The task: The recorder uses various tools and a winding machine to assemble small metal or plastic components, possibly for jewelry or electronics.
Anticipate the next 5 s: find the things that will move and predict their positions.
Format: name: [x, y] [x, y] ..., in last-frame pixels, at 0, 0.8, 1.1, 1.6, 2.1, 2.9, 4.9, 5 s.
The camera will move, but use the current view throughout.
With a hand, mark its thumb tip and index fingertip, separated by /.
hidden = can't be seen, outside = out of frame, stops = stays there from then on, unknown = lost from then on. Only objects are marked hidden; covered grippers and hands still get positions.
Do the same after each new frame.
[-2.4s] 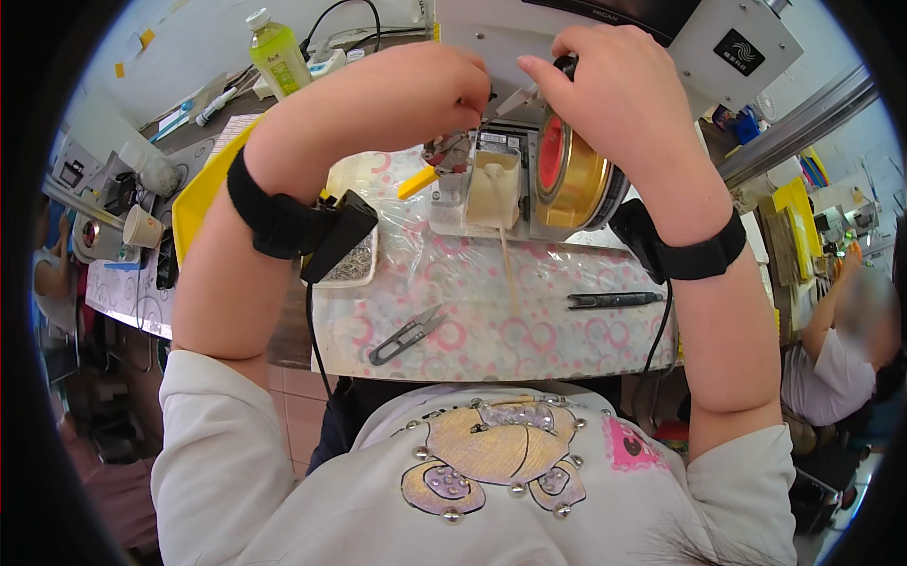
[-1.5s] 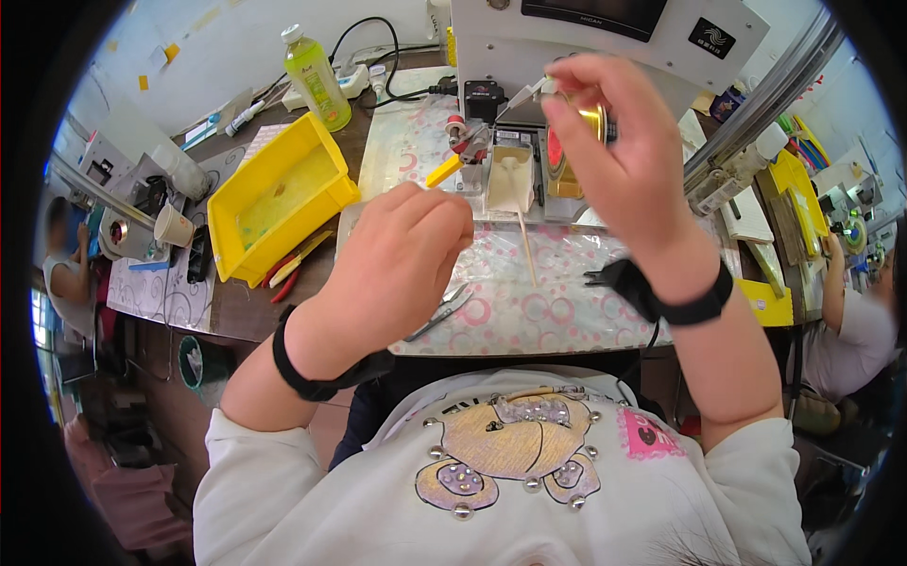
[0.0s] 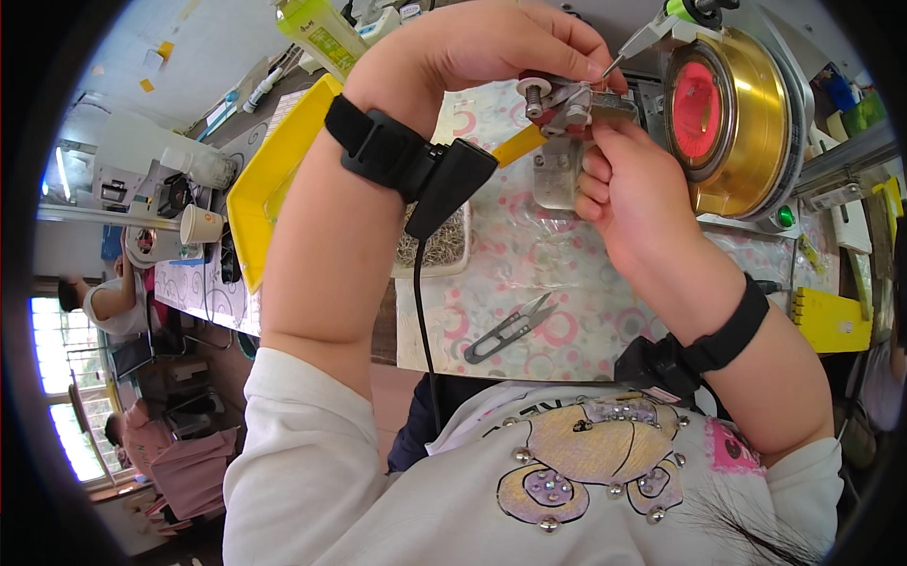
wooden glue swab stick: [622, 217] [622, 217] [647, 245] [670, 216] [671, 215] hidden [599, 217] [599, 217]
left hand: [602, 74]/[591, 102] [575, 234]/[579, 223] [592, 244]/[599, 227] [583, 248]/[583, 237] [579, 238]/[584, 227] [584, 232]/[590, 225] [484, 66]/[500, 87] [484, 67]/[500, 87]
right hand: [592, 119]/[583, 120] [664, 279]/[636, 249] [652, 274]/[635, 245] [673, 325]/[656, 280] [674, 310]/[661, 267] [785, 264]/[797, 223] [739, 341]/[756, 296] [740, 341]/[757, 296]

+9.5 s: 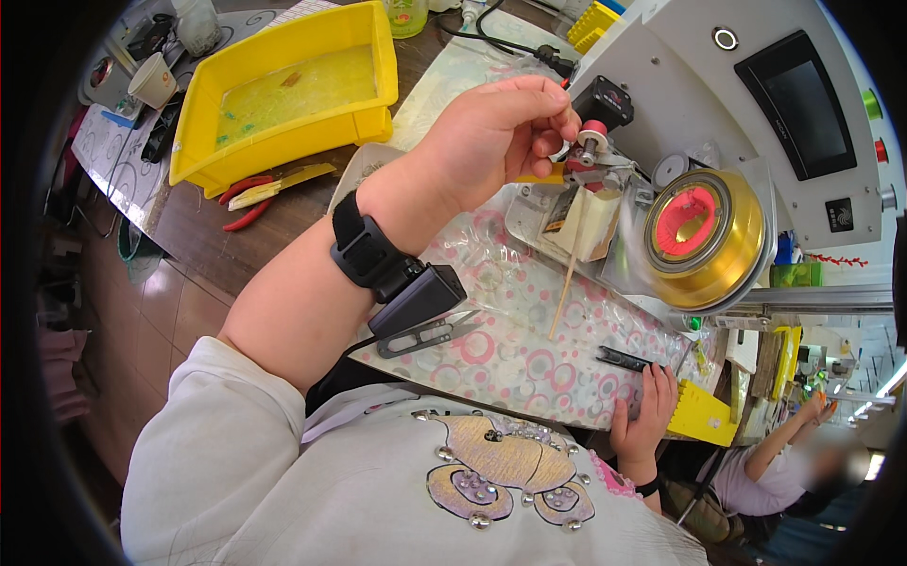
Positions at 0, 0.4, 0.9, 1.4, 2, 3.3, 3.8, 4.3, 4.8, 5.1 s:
black-handled thread cutter: [632, 361] [632, 361] [632, 361] [632, 361] [632, 361] [742, 414] [826, 334] [793, 212] [758, 115] [711, 145]
left hand: [558, 94]/[560, 115] [557, 95]/[560, 115] [521, 64]/[537, 79] [561, 139]/[562, 124] [592, 126]/[587, 135] [600, 257]/[622, 251] [606, 256]/[627, 250] [605, 266]/[628, 253] [611, 280]/[621, 254] [597, 264]/[611, 249]

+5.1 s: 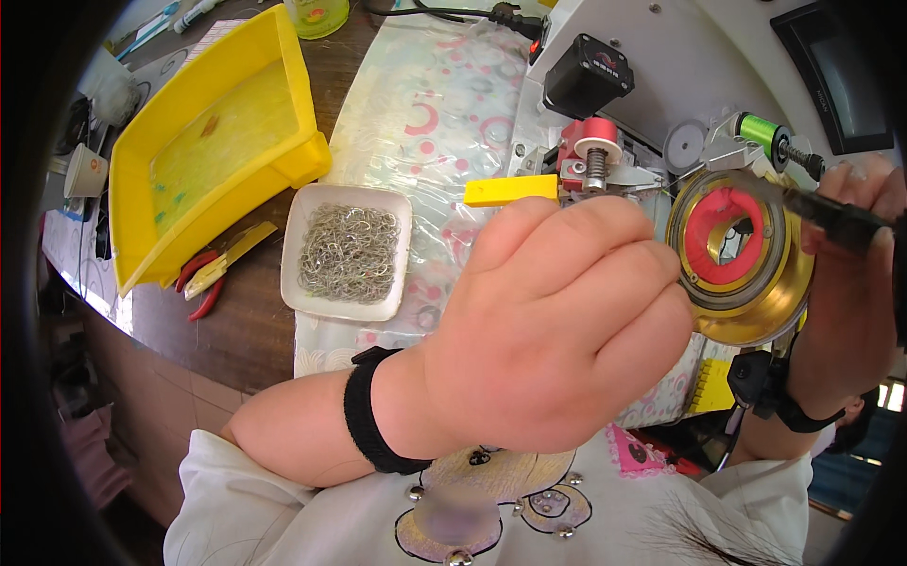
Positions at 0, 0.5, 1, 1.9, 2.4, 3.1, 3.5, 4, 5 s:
black-handled thread cutter: [819, 212] [812, 234] [812, 206] [791, 185] [794, 179] [841, 350] [660, 379] [663, 349] [712, 406]
yellow clamp lever: [510, 188] [510, 188] [510, 188] [510, 188] [510, 188] [510, 188] [510, 188] [510, 188] [538, 180]
left hand: [622, 315]/[639, 298] [621, 303]/[654, 295] [627, 295]/[656, 292] [625, 299]/[659, 283] [626, 310]/[661, 289] [654, 341]/[670, 326] [196, 34]/outside [154, 97]/[192, 45] [542, 151]/[521, 172]
right hand: [844, 195]/[819, 133] [783, 250]/[807, 208] [760, 215]/[787, 177] [763, 227]/[795, 193] [787, 262]/[813, 230] [800, 365]/[836, 320] [682, 387]/[682, 381] [684, 362]/[692, 344] [669, 184]/[651, 185]

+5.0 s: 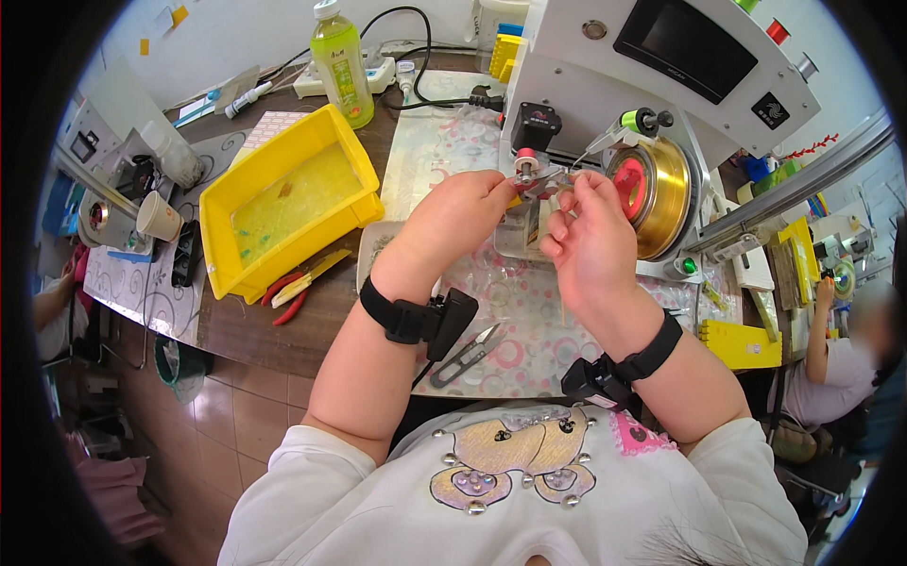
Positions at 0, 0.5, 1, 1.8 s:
left hand: [509, 182]/[503, 201] [511, 201]/[507, 204] [521, 157]/[518, 142] [561, 192]/[562, 187]

